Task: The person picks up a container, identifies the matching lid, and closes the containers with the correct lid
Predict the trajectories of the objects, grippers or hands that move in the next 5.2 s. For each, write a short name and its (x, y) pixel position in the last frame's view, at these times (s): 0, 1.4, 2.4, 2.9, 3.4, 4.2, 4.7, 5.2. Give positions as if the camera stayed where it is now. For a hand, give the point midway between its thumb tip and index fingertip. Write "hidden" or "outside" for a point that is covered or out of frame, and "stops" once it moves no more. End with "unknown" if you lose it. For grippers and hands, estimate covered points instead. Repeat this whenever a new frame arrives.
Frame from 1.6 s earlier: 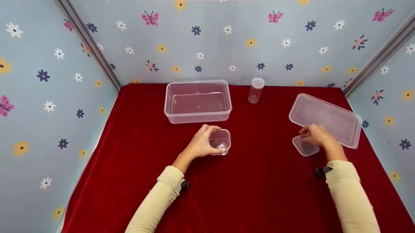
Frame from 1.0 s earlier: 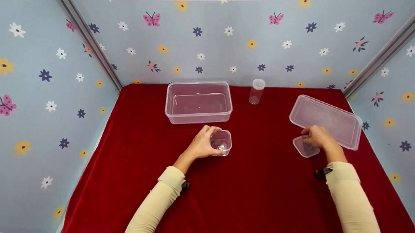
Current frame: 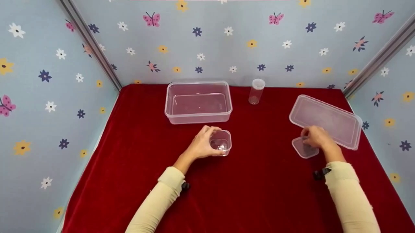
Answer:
small clear square lid: (305, 147) (308, 148) (305, 147) (302, 138) (300, 132) (298, 127) (295, 122) (288, 117)
left hand: (218, 139) (219, 139) (218, 139) (218, 139) (219, 140) (218, 137) (216, 134) (212, 129)
right hand: (299, 136) (305, 135) (303, 136) (300, 128) (298, 123) (298, 118) (296, 114) (290, 109)

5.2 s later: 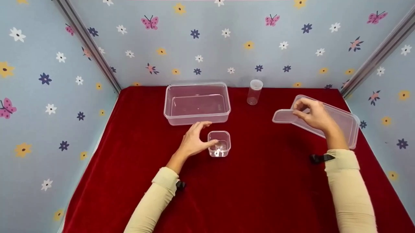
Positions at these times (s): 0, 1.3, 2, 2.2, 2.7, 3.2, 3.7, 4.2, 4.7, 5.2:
small clear square lid: (285, 116) (264, 116) (253, 118) (250, 119) (242, 120) (236, 123) (233, 123) (231, 122) (227, 119) (225, 117)
left hand: (210, 129) (206, 121) (212, 118) (215, 118) (221, 117) (223, 118) (220, 119) (217, 117) (213, 116) (211, 115)
right hand: (288, 109) (268, 109) (257, 111) (254, 112) (246, 113) (240, 114) stops

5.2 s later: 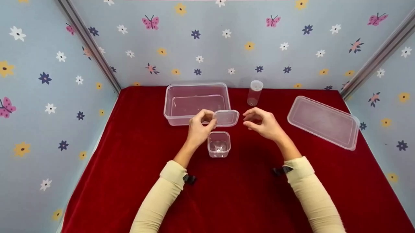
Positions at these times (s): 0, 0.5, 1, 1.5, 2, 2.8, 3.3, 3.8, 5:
small clear square lid: (226, 118) (225, 118) (226, 121) (227, 123) (227, 124) (229, 126) (232, 127) (234, 128) (235, 126)
left hand: (211, 115) (211, 115) (211, 118) (211, 120) (212, 122) (214, 124) (217, 126) stops

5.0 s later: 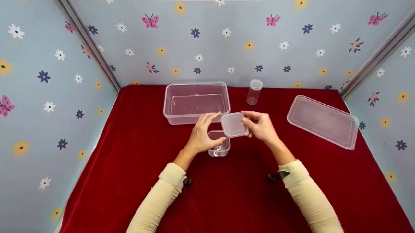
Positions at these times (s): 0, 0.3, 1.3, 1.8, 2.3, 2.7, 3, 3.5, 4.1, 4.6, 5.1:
small clear square lid: (235, 125) (232, 126) (226, 126) (223, 129) (221, 133) (220, 136) (218, 138) stops
left hand: (219, 123) (221, 125) (216, 125) (213, 128) (210, 131) (210, 134) (208, 136) (208, 137) (208, 136) (208, 137) (204, 129)
right hand: (236, 114) (234, 114) (234, 116) (227, 125) (224, 129) (223, 132) (221, 135) (221, 136) (222, 137) (222, 138) (223, 133)

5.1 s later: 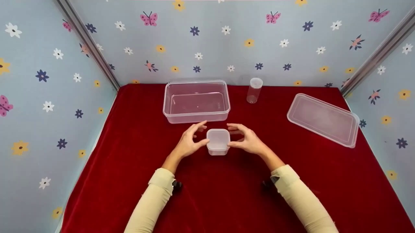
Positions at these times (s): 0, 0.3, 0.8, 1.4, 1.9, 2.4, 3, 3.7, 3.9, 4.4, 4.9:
left hand: (203, 128) (202, 124) (205, 127) (206, 129) (206, 127) (208, 131) (208, 130) (210, 135) (210, 135) (210, 134) (207, 128)

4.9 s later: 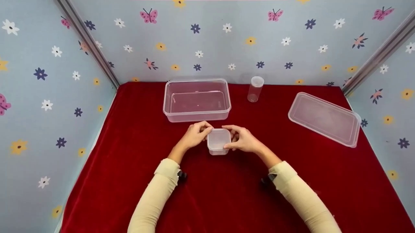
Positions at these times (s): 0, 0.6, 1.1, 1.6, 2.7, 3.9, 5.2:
small clear square container: (219, 144) (219, 144) (219, 144) (218, 144) (219, 144) (226, 138) (248, 117)
small clear square lid: (219, 139) (219, 139) (219, 139) (219, 139) (219, 139) (226, 134) (249, 113)
left hand: (208, 127) (208, 127) (208, 128) (205, 123) (187, 118) (186, 118) (178, 117)
right hand: (218, 134) (218, 134) (218, 134) (219, 132) (213, 141) (221, 135) (245, 115)

